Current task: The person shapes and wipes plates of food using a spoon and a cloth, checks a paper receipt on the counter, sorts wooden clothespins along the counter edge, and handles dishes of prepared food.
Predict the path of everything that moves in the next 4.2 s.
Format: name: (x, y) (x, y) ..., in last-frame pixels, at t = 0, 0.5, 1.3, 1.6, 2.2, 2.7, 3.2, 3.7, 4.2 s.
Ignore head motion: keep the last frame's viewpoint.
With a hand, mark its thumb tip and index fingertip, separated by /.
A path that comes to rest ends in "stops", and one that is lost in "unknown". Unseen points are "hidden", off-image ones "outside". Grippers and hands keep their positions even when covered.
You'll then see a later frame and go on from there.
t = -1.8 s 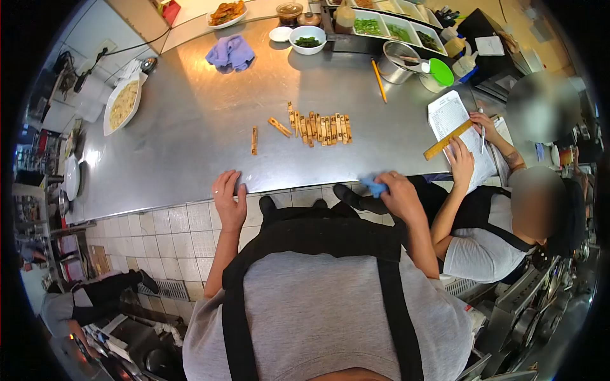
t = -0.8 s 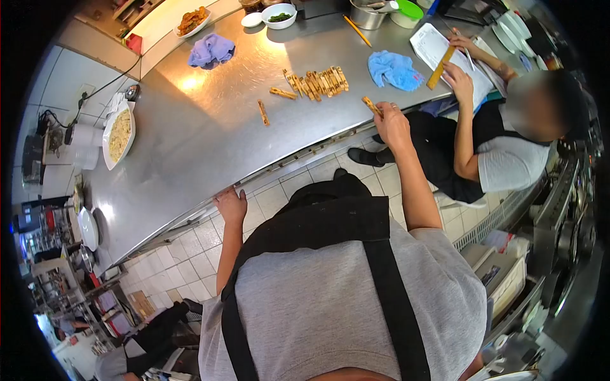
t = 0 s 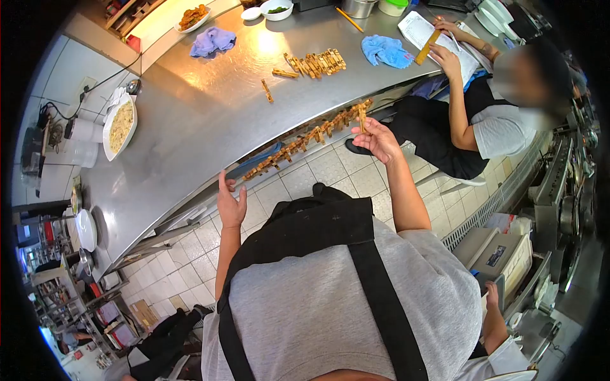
wooden clothespin: (362, 118) (369, 114) (367, 113) (336, 137) (352, 120) (358, 117) (354, 122) (351, 123) (337, 131)
left hand: (244, 188)/(222, 170) (233, 173)/(212, 163) (230, 172)/(211, 159) (223, 166)/(209, 156) stops
right hand: (366, 123)/(358, 120) (371, 118)/(366, 116) (365, 122)/(363, 124) (336, 142)/(336, 145) (353, 128)/(350, 126) (357, 125)/(355, 125) (355, 129)/(352, 130) (353, 129)/(350, 132) (341, 135)/(338, 138)

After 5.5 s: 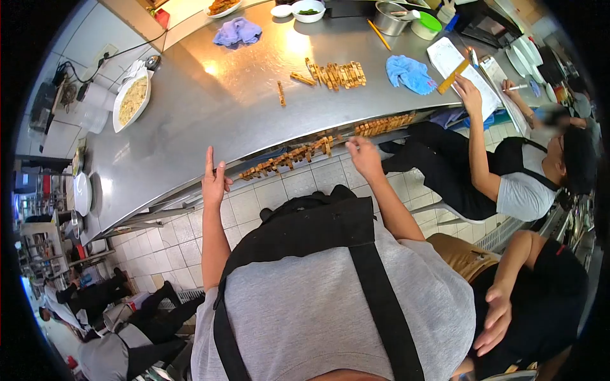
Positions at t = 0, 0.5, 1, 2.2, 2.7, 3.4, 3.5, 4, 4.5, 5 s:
wooden clothespin: (302, 79) (301, 81) (361, 136) (381, 132) (377, 129) hidden hidden hidden hidden hidden
wooden clothespin: (361, 73) (361, 73) (361, 73) (361, 73) (361, 73) (362, 74) (367, 81) (372, 133) (265, 173) (261, 172)
left hand: (223, 162)/(209, 148) (223, 161)/(208, 147) (223, 162)/(210, 148) (223, 161)/(210, 148) (223, 161)/(209, 147) (223, 162)/(210, 149) (223, 161)/(208, 147) (221, 163)/(208, 150) (203, 170)/(190, 159) (203, 170)/(189, 159)
right hand: (348, 143)/(353, 140) (314, 88)/(314, 85) (367, 147)/(372, 142) (380, 141)/(381, 140) (378, 137)/(378, 137) (367, 78)/(371, 79) (369, 79)/(372, 81) (372, 142)/(372, 136) (271, 184)/(270, 181) (264, 183)/(264, 181)

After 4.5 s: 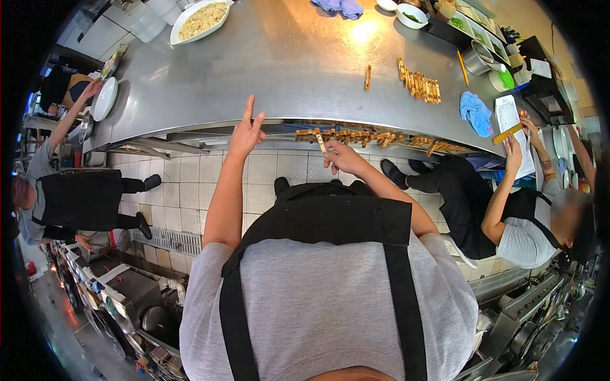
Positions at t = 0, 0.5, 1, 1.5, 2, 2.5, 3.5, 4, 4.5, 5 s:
wooden clothespin: (368, 78) (368, 78) (368, 78) (363, 75) (440, 151) (463, 154) stops
wooden clothespin: (438, 91) (438, 91) (438, 91) (438, 91) (438, 91) (438, 91) (437, 94) (448, 132) (392, 145) (394, 149)
right hand: (324, 156)/(323, 152) (317, 152)/(316, 150) (368, 98)/(368, 100) (375, 80)/(377, 79) (439, 158)/(445, 155) (460, 156)/(458, 155) (447, 102)/(447, 103) (451, 141)/(453, 138) (393, 152)/(392, 150) (396, 156)/(394, 155)

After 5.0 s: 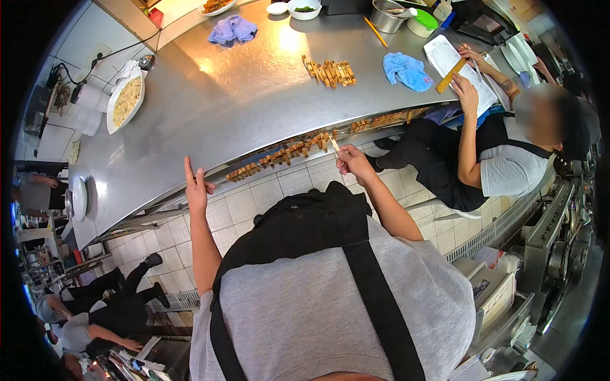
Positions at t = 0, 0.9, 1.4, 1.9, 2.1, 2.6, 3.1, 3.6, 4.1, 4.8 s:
wooden clothespin: (352, 72) (351, 72) (359, 82) (367, 91) (371, 94) (334, 124) (328, 156) (312, 147) hidden hidden
wooden clothespin: (308, 67) (308, 67) (308, 67) (308, 67) (308, 67) (308, 67) (308, 67) (308, 67) (308, 66) (306, 97)
right hand: (338, 152)/(337, 151) (356, 77)/(361, 78) (369, 90)/(373, 89) (374, 103)/(376, 96) (378, 105)/(380, 95) (343, 133)/(343, 129) (328, 162)/(328, 159) (313, 155)/(316, 153) (319, 88)/(311, 70) (316, 105)/(319, 100)

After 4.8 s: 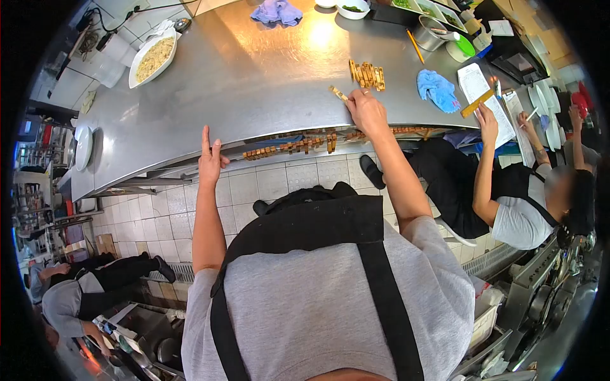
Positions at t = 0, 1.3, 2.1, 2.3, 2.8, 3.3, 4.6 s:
wooden clothespin: (339, 93) (311, 149) hidden hidden hidden hidden hidden
wooden clothespin: (353, 70) (353, 70) (352, 76) (350, 93) (395, 106) (445, 139) (453, 134)
right hand: (349, 103)/(353, 99) (312, 157)/(312, 157) (363, 98)/(357, 82) (357, 113)/(359, 97) (399, 117)/(405, 114) (445, 143)/(442, 144) (453, 136)/(450, 137)

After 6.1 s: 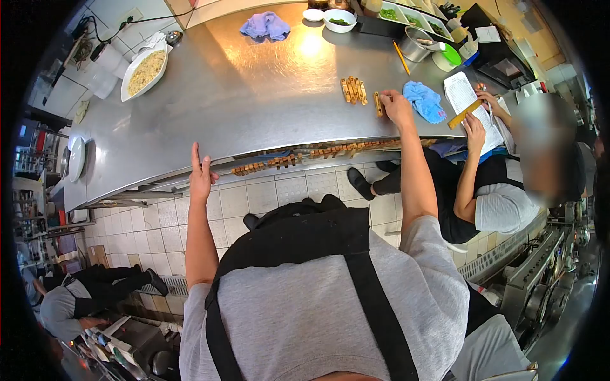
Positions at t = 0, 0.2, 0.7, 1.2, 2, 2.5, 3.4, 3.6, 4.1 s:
wooden clothespin: (377, 104) (379, 107) (396, 120) (368, 152) (359, 152) (354, 82) (324, 171) stops
right hand: (382, 97)/(384, 94) (376, 93)/(380, 92) (402, 128)/(407, 126) (368, 161)/(370, 158) (364, 163)/(368, 160) (356, 93)/(354, 97) (328, 180)/(331, 183) stops

